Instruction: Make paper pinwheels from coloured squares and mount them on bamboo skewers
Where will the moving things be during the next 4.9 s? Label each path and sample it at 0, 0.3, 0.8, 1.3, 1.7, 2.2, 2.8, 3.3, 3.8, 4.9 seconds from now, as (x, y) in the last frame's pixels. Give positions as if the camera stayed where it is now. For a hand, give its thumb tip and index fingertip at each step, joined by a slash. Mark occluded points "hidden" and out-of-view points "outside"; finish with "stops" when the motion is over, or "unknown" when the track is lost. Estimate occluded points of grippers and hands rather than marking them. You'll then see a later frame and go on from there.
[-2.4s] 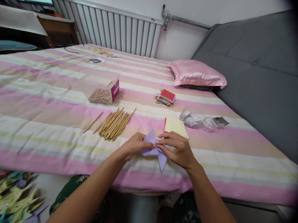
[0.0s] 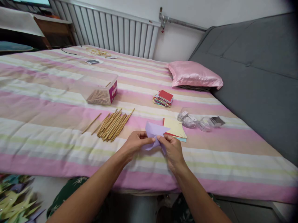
purple paper pinwheel: (155, 136) (154, 136) (156, 144) (156, 147) (154, 146) (154, 146) (154, 147) (154, 146) (153, 145) (144, 134)
left hand: (157, 140)/(155, 140) (157, 138)/(155, 139) (155, 147)/(153, 149) (155, 149)/(153, 152) (154, 147)/(151, 149) (153, 147)/(152, 149) (155, 147)/(154, 150) (155, 144)/(150, 149) (155, 145)/(152, 148) (145, 134)/(143, 138)
right hand: (158, 136)/(157, 139) (156, 137)/(156, 139) (163, 133)/(161, 131) (160, 137)/(159, 136) (159, 141)/(155, 141) (162, 141)/(155, 144) (161, 140)/(155, 145) (160, 140)/(155, 145) (160, 140)/(154, 145) (190, 124)/(187, 122)

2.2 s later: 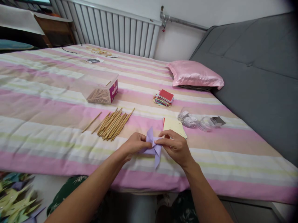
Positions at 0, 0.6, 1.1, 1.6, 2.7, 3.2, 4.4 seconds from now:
purple paper pinwheel: (154, 146) (154, 146) (154, 145) (154, 145) (145, 133) (143, 132) (142, 132)
left hand: (153, 146)/(152, 149) (155, 146)/(154, 149) (156, 143)/(150, 149) (156, 144)/(152, 147) (146, 133)/(143, 137) (144, 133)/(142, 137) (142, 133)/(140, 137)
right hand: (162, 140)/(155, 143) (162, 140)/(156, 145) (160, 139)/(155, 144) (161, 139)/(155, 144) (190, 124)/(187, 122) (186, 123)/(187, 120) (185, 123)/(187, 120)

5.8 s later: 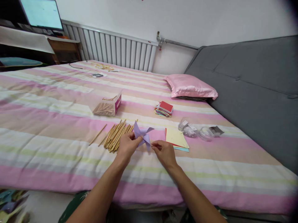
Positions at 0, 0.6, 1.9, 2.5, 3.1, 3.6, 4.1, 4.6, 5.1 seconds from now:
purple paper pinwheel: (143, 135) (141, 132) (156, 141) (157, 142) stops
metal thumbtack: (151, 144) (155, 146) (158, 144) hidden hidden hidden hidden hidden hidden
left hand: (144, 137)/(145, 137) (144, 132)/(143, 132) (160, 143)/(159, 143) (160, 144)/(160, 143) (161, 145)/(160, 145) stops
right hand: (153, 147)/(150, 145) (157, 146)/(155, 146) (160, 145)/(159, 144) (160, 144)/(160, 147) (161, 144)/(161, 138) (160, 145)/(159, 143) stops

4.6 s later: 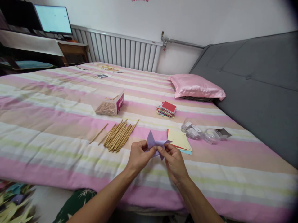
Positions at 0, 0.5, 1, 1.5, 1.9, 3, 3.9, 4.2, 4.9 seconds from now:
purple paper pinwheel: (157, 145) (157, 145) (157, 145) (158, 145) (158, 146) (170, 144) (163, 156) (165, 160) (164, 159)
bamboo skewer: (99, 133) (99, 133) (99, 133) (99, 133) (99, 133) (95, 136) (154, 141) (157, 144) (158, 149)
left hand: (160, 147)/(159, 148) (159, 147)/(158, 147) (160, 148)/(159, 148) (161, 149)/(161, 148) (162, 148)/(160, 148) (96, 134)/(95, 132) (148, 144)/(150, 145) (150, 146)/(151, 148) (148, 148)/(152, 151)
right hand: (158, 147)/(158, 145) (158, 147)/(159, 146) (158, 146)/(159, 146) (159, 146)/(157, 144) (160, 146)/(159, 145) (171, 143)/(170, 141) (166, 155)/(166, 153) (166, 158)/(167, 156) (167, 157)/(169, 156)

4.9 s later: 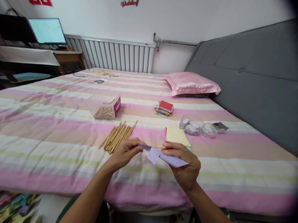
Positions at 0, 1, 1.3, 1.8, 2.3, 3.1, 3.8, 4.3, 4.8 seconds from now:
purple paper pinwheel: (160, 156) (158, 156) (158, 156) (159, 156) (159, 156) (160, 149) (159, 131) (161, 133) (163, 135)
bamboo skewer: (152, 147) (151, 148) (151, 148) (151, 148) (150, 149) (148, 150) (151, 151) (158, 151) (157, 151)
metal thumbtack: hidden hidden hidden hidden hidden hidden (158, 130) (161, 133) (163, 134)
left hand: (145, 147)/(149, 150) (146, 148)/(149, 150) (146, 148)/(149, 150) (145, 147)/(148, 149) (144, 147)/(148, 149) (148, 150)/(152, 153) (153, 149)/(153, 151) (160, 153)/(160, 154) (159, 152)/(156, 154)
right hand: (163, 155)/(164, 153) (163, 156)/(163, 152) (163, 156)/(163, 152) (164, 156)/(163, 152) (164, 156)/(164, 154) (167, 149)/(170, 144) (162, 144)/(160, 140) (159, 145)/(160, 154) (172, 138)/(172, 136)

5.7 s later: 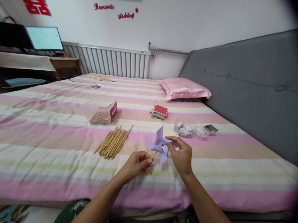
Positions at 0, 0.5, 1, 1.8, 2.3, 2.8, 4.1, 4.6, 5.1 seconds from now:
purple paper pinwheel: (162, 144) (161, 142) (155, 137) (154, 138) (151, 136) (153, 138) (156, 137) (161, 142) (161, 143)
bamboo skewer: (153, 156) (153, 155) (149, 151) (153, 154) (149, 151) (150, 154) (151, 151) (155, 157) (155, 156)
metal thumbtack: (162, 144) (161, 142) (155, 136) (154, 138) (151, 135) (153, 138) (156, 137) hidden hidden
left hand: (156, 160)/(152, 163) (155, 158)/(152, 161) (152, 154)/(149, 156) (157, 157)/(152, 158) (153, 154)/(149, 156) (154, 156)/(149, 158) (155, 155)/(152, 157) (158, 159)/(156, 161) (158, 160)/(155, 162)
right hand: (169, 141)/(165, 138) (167, 140)/(168, 135) (160, 142)/(159, 144) (158, 144)/(159, 143) (154, 147)/(157, 144) (157, 144)/(157, 149) (164, 143)/(163, 136) (163, 142)/(162, 143) (161, 143)/(161, 142)

